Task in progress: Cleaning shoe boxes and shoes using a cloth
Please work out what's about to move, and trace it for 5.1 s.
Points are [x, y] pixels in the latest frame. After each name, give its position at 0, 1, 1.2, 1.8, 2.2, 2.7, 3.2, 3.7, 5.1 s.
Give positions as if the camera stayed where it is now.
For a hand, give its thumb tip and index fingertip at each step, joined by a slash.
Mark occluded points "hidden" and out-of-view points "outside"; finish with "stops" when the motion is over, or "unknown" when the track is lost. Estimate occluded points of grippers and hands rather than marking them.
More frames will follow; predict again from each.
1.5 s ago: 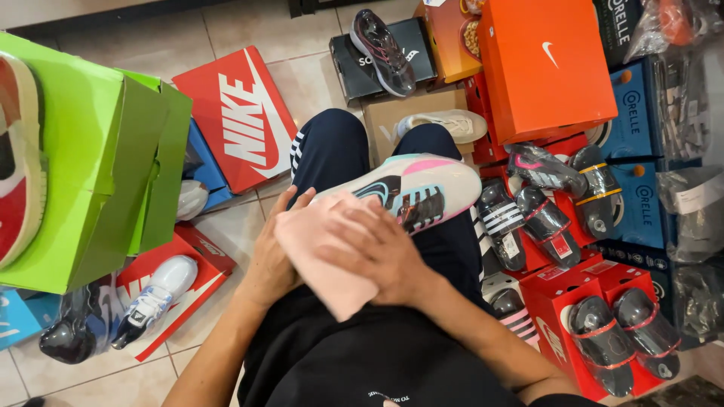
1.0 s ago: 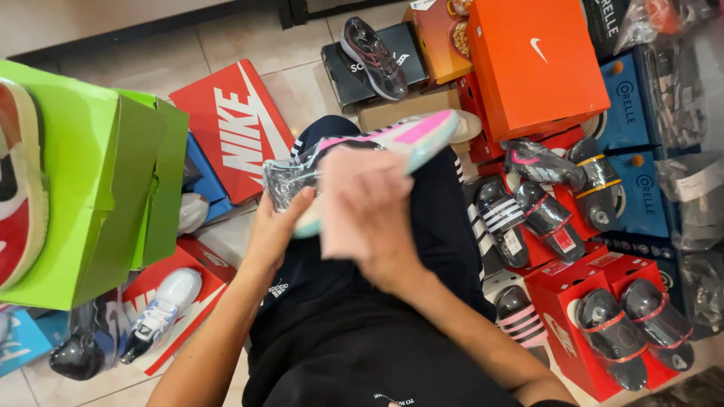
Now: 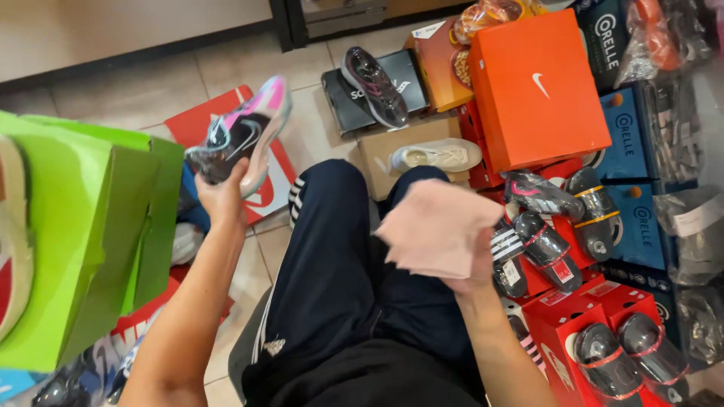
pink cloth: [439, 228] [369, 75] [366, 78] [369, 78] [385, 258] [346, 256] [372, 255] [408, 230] [371, 277]
white, pink and teal sneaker: [240, 136] [221, 165] stops
dark purple-black sneaker: [376, 87] [376, 87] [351, 34] [386, 32] [403, 242] [435, 258] [454, 275] [412, 289] [402, 294]
left hand: [250, 160]/[216, 160] [332, 87]/[309, 68] [344, 52]/[323, 43] [345, 103]/[309, 86] [359, 287]/[316, 235] [351, 276]/[328, 226] [368, 293]/[349, 226] [372, 288]/[346, 238] [348, 311]/[330, 257]
right hand: [485, 230]/[456, 210] [365, 99]/[375, 63] [354, 106]/[371, 65] [367, 102]/[369, 76] [395, 297]/[382, 249] [333, 289]/[324, 253] [361, 304]/[363, 243] [403, 266]/[405, 222] [380, 311]/[367, 269]

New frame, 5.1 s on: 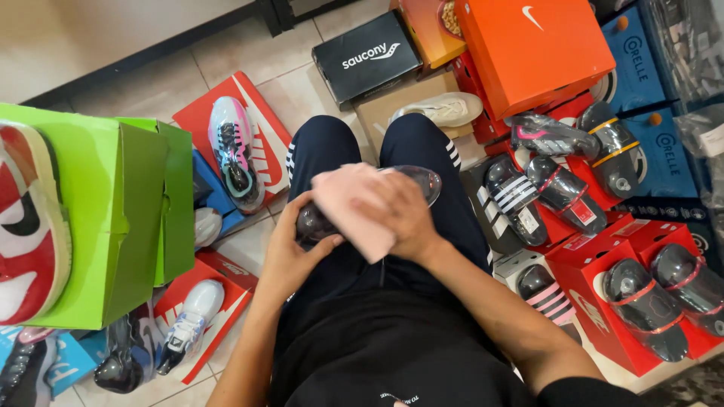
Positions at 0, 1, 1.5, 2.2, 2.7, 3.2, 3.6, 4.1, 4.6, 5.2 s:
pink cloth: [355, 209] [323, 200] [397, 92] [416, 25] [399, 41] [391, 26] outside [310, 184] [309, 189] [311, 139]
dark purple-black sneaker: [368, 203] [394, 175] [263, 119] [256, 132] [271, 141] stops
black Saucony shoe box: [366, 59] [366, 59] [366, 59] [366, 59] [351, 70] [334, 53] [313, 48] [388, 167] [381, 170] [393, 206]
left hand: [339, 244]/[316, 197] [350, 217]/[315, 179] [266, 137]/[232, 137] [283, 128]/[266, 107] [313, 68]/[305, 88] [304, 56]/[286, 68] [251, 77]/[228, 63] [323, 249]/[313, 222] [317, 240]/[291, 203] [335, 281]/[294, 219]
right hand: [367, 240]/[351, 203] [340, 229]/[326, 186] [423, 89]/[410, 86] [411, 40]/[420, 32] [391, 42]/[402, 48] [382, 20]/[390, 37] [471, 5]/outside [325, 224]/[296, 180] [315, 224]/[298, 175] [312, 153]/[323, 147]

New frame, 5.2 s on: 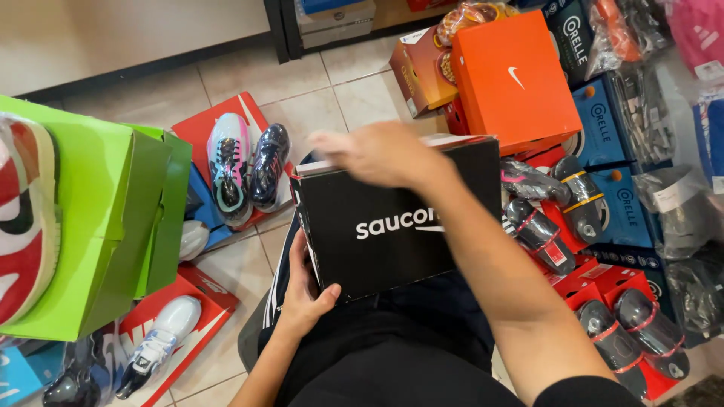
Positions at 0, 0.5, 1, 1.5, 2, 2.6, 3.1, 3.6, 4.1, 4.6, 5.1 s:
pink cloth: [335, 144] [399, 158] [435, 149] [379, 166] [366, 210] [379, 235] [423, 145] [333, 246] [324, 245] [328, 224] [398, 180]
black Saucony shoe box: [398, 220] [393, 184] [404, 171] [406, 169] [397, 179] [401, 185] [383, 207] [429, 171] [385, 149] [388, 182] [375, 187]
left hand: [341, 287]/[302, 224] [333, 237]/[265, 188] [343, 195]/[311, 145] [336, 193]/[312, 152] [318, 203]/[285, 184] [335, 229]/[302, 195] [314, 263]/[310, 240] [359, 257]/[307, 179] [342, 245]/[268, 172] [307, 194]/[299, 170] [292, 160]/[296, 170]
right hand: [337, 155]/[342, 155] [388, 199]/[386, 149] [421, 192]/[419, 143] [398, 204]/[373, 164] [381, 241]/[363, 202] [391, 259]/[373, 226] [433, 187]/[417, 143] [364, 266]/[344, 238] [343, 283]/[325, 242] [339, 265]/[338, 210] [381, 208]/[397, 169]

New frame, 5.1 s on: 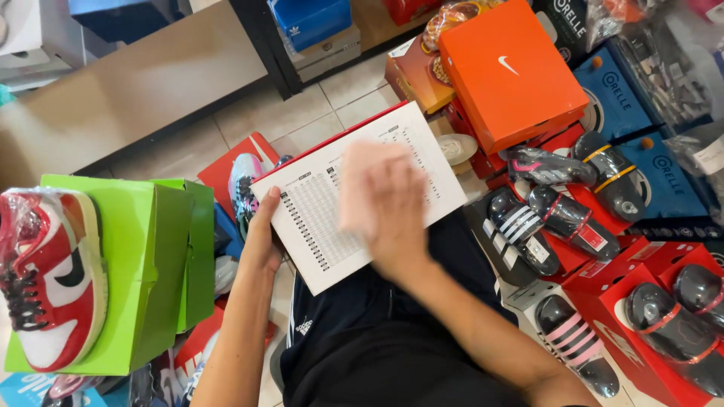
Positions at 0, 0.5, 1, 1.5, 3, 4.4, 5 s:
pink cloth: [371, 187] [423, 162] [451, 139] [358, 181] [345, 168] [422, 147] [428, 136]
black Saucony shoe box: [360, 197] [352, 195] [345, 191] [374, 197] [316, 201] [292, 127] [301, 128]
cream white sneaker: [456, 148] [456, 148] [456, 148] [456, 148] [456, 148] [456, 148] [402, 112]
left hand: [272, 184]/[285, 192] [282, 189]/[287, 193] [298, 230]/[255, 180] [320, 278]/[273, 195] [307, 250]/[285, 239] [319, 167]/[322, 166] [391, 179]/[394, 142]
right hand: [360, 215]/[366, 177] [391, 204]/[412, 159] [441, 159]/[438, 126] [368, 220]/[353, 173] [357, 207]/[328, 168] [439, 138]/[426, 141] [418, 153]/[420, 133]

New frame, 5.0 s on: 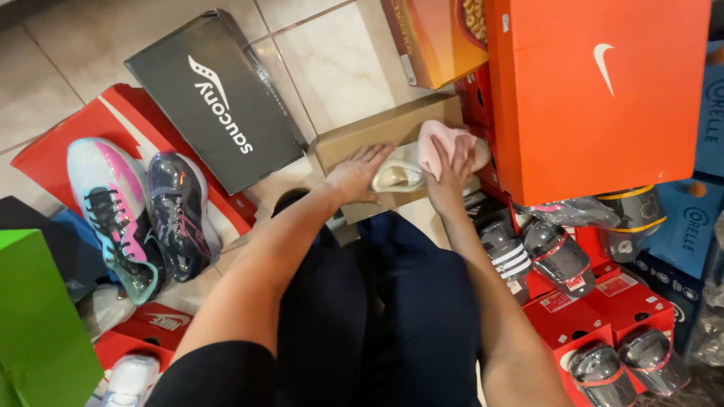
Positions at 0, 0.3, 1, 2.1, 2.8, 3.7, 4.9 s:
pink cloth: [443, 147] [444, 135] outside outside outside outside outside
cream white sneaker: [424, 166] [416, 169] outside outside outside outside outside
left hand: [378, 204]/[390, 145] [395, 173]/[390, 137] outside outside outside outside outside/[270, 391]
right hand: [422, 170]/[432, 139] [450, 129]/[447, 141] outside outside outside outside outside

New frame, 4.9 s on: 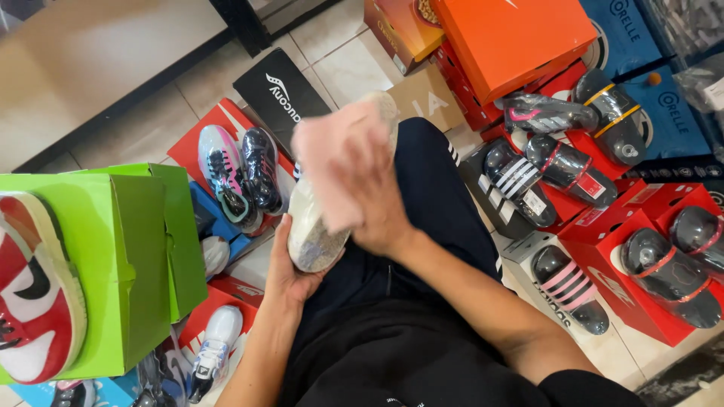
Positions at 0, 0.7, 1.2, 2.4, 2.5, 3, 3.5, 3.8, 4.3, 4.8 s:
pink cloth: [337, 161] [442, 92] [462, 127] [454, 88] [443, 93] outside [396, 141] [344, 182] [399, 84] [401, 158]
cream white sneaker: [334, 192] [274, 91] [280, 95] [288, 93] stops
brown Veja shoe box: [421, 104] [421, 104] [421, 104] [389, 89] [378, 79] [337, 44] [381, 178] [382, 188] [382, 198] [394, 189]
left hand: [283, 217]/[312, 219] [274, 124]/[252, 127] [294, 129]/[273, 125] [367, 86]/[337, 64] [363, 74]/[331, 48] [298, 80]/[265, 46] [312, 211]/[286, 185] [315, 206]/[280, 175] [308, 217]/[276, 182] [310, 222]/[258, 185]
right hand: [342, 215]/[327, 171] [470, 100]/[456, 89] [467, 127]/[475, 133] [438, 80]/[441, 102] [428, 83]/[432, 104] [415, 38]/outside [424, 181]/[403, 137] [369, 224]/[345, 173] [390, 98]/[419, 93] [444, 183]/[389, 158]

